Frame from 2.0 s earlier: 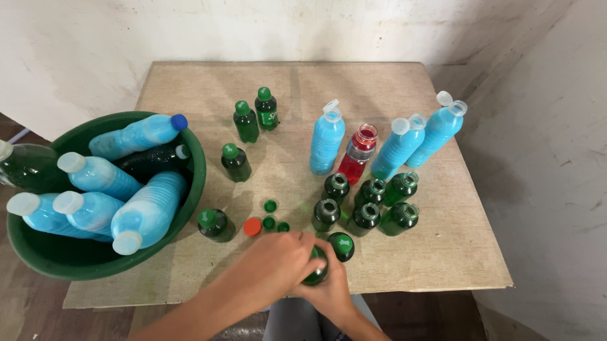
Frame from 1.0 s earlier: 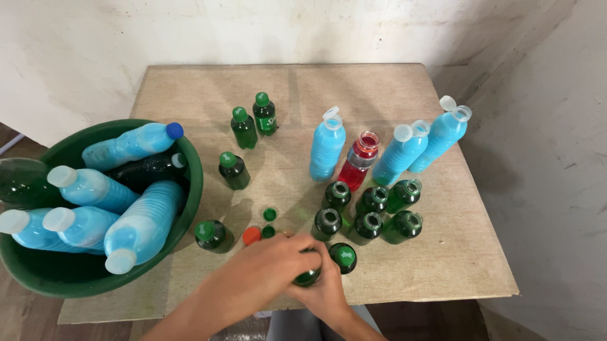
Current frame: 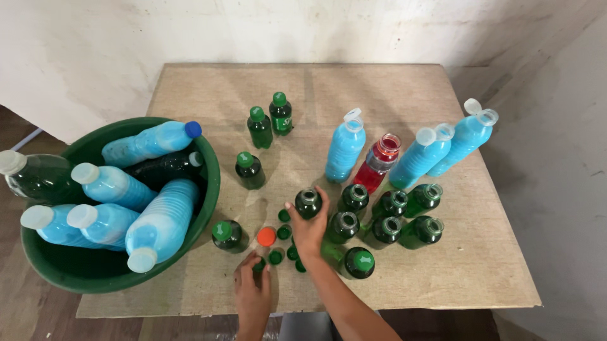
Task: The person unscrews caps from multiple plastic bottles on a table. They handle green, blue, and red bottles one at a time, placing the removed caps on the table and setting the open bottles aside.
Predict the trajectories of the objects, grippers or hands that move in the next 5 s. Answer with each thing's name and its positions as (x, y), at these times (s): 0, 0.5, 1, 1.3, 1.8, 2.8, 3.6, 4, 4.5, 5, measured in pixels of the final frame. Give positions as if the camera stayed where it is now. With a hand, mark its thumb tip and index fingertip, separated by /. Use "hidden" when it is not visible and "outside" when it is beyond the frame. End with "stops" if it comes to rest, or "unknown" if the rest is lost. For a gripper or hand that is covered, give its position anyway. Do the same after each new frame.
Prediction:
small green bottle: (357, 263) (357, 263) (362, 277) (358, 299) (352, 286) (365, 326) (357, 276) (358, 277) (363, 262) (360, 264)
green bottle cap: (362, 261) (362, 261) hidden hidden hidden hidden (355, 265) (358, 272) (326, 258) (324, 252)
left hand: (268, 269)/(259, 261) (269, 266)/(263, 256) (378, 279)/(372, 260) (366, 291)/(372, 279) (362, 264)/(356, 249) (386, 301)/(390, 291) (357, 284)/(341, 268) (347, 282)/(362, 263) (332, 268)/(327, 249) (311, 252)/(307, 231)
right hand: (285, 205)/(314, 188) (288, 238)/(323, 221) (340, 287)/(366, 257) (342, 307)/(343, 289) (334, 301)/(333, 276) (366, 340)/(345, 316) (338, 292)/(345, 257) (341, 291)/(349, 253) (336, 273)/(361, 245) (341, 275)/(386, 246)

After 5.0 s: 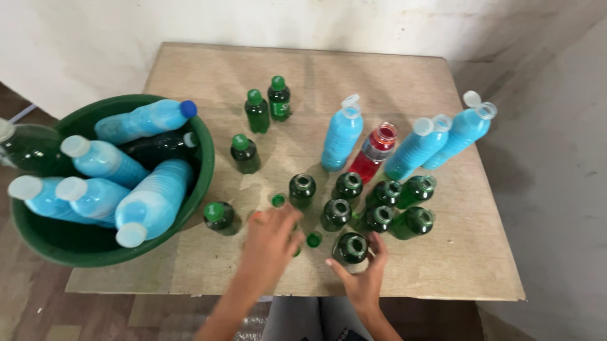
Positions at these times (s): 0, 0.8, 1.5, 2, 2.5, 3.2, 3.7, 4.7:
blue bottle with dark blue neck: (144, 121) (227, 204) (328, 303) (339, 277) (339, 275) (334, 270) (417, 290) (482, 165)
dark blue bottle cap: (188, 109) (241, 172) (329, 276) (339, 276) (348, 275) (322, 258) (357, 294) (399, 253)
left hand: (301, 236)/(298, 215) (162, 86)/(146, 62) (337, 297)/(337, 276) (350, 258)/(347, 244) (341, 287)/(348, 262) (326, 276)/(340, 246) (358, 309)/(356, 285) (401, 273)/(402, 253)
right hand: (330, 261)/(376, 234) (346, 284)/(368, 280) (323, 328)/(311, 260) (308, 282)/(336, 245) (307, 279)/(344, 244) (310, 276)/(345, 244) (385, 290)/(433, 265) (452, 165)/(510, 150)

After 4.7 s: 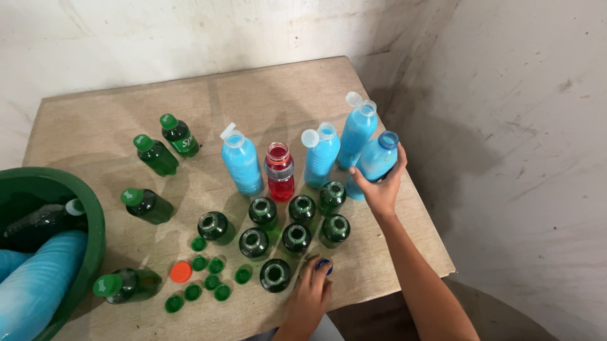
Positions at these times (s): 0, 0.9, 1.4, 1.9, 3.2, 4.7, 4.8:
blue bottle with dark blue neck: (373, 165) (357, 177) stops
large blue flip-top bottle: (38, 284) (38, 284) (31, 277) outside (257, 320) (223, 295) (227, 307)
left hand: (331, 285)/(328, 265) (81, 320)/(51, 307) outside outside (254, 314)/(226, 293) outside/(237, 324) outside
right hand: (351, 170)/(397, 144) (206, 289)/(205, 267) (133, 324)/(119, 306) (132, 338)/(122, 292) outside/(218, 309) (219, 340)/(222, 281) (224, 332)/(222, 282)

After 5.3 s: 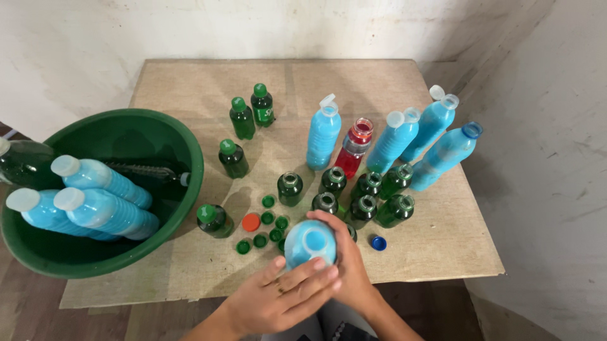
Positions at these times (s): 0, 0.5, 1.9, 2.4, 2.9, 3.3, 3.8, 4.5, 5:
large blue flip-top bottle: (310, 246) (312, 251) (345, 70) (346, 100) (350, 102) (349, 97) stops
slim blue flip-top bottle: (110, 213) (110, 213) (110, 213) (110, 213) (110, 213) (110, 213) (110, 213) (113, 211) (317, 269)
left hand: (312, 295)/(333, 281) (318, 289)/(308, 226) (356, 27)/(344, 15) (361, 73)/(350, 62) (363, 85)/(354, 67) (349, 79)/(334, 35) (128, 175)/(104, 158) (73, 206)/(37, 204) (326, 288)/(319, 257)
right hand: (302, 266)/(316, 216) (287, 280)/(332, 225) (343, 78)/(350, 23) (356, 112)/(349, 82) (359, 115)/(353, 73) (362, 104)/(363, 49) (278, 172)/(277, 128) (156, 246)/(140, 198) (307, 301)/(301, 255)

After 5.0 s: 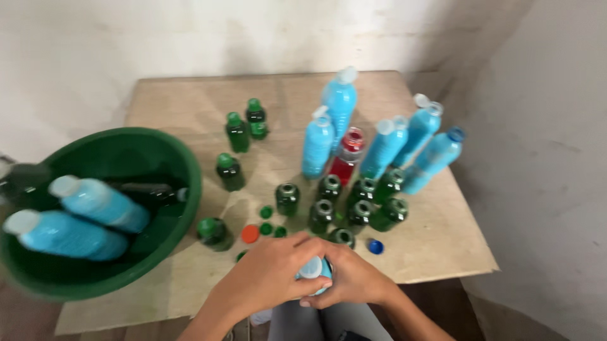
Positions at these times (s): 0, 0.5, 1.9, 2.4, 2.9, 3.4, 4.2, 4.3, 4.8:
slim blue flip-top bottle: (314, 276) (323, 285) hidden (329, 280) (324, 277) (278, 177) (269, 150) (269, 152) (273, 152)
slim dark green ribbed bottle: (145, 192) (145, 192) (145, 192) (145, 192) (145, 192) (145, 192) (145, 192) (145, 192) (125, 187)
left hand: (325, 287)/(317, 257) (340, 265)/(332, 259) (325, 278)/(332, 257) (328, 275)/(345, 260) (310, 269)/(309, 250) (249, 152)/(239, 119) (255, 122)/(252, 110) (256, 120)/(253, 106) (177, 188)/(176, 187)
right hand: (307, 303)/(299, 258) (323, 294)/(317, 264) (311, 283)/(318, 251) (311, 289)/(322, 250) (306, 286)/(325, 245) (259, 196)/(271, 133) (256, 154)/(266, 112) (257, 154)/(270, 110) (249, 138)/(270, 88)

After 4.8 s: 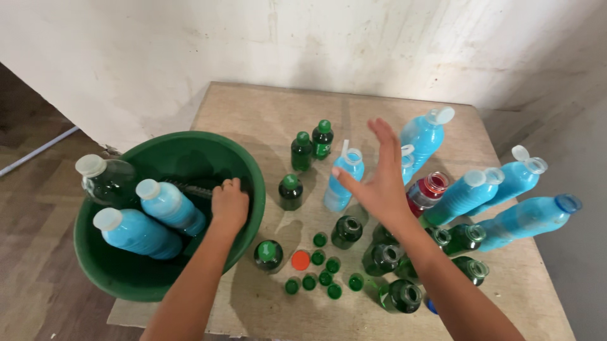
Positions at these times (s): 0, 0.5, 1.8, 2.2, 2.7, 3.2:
slim dark green ribbed bottle: (194, 192) (220, 190) outside stops
left hand: (241, 200)/(239, 198) (236, 189)/(225, 177) outside (505, 334)/(513, 314) outside/(502, 334) outside/(512, 334)
right hand: (337, 174)/(372, 126) (350, 231)/(366, 184) outside/(463, 321) (445, 339)/(462, 312) outside/(467, 309) outside/(476, 307)

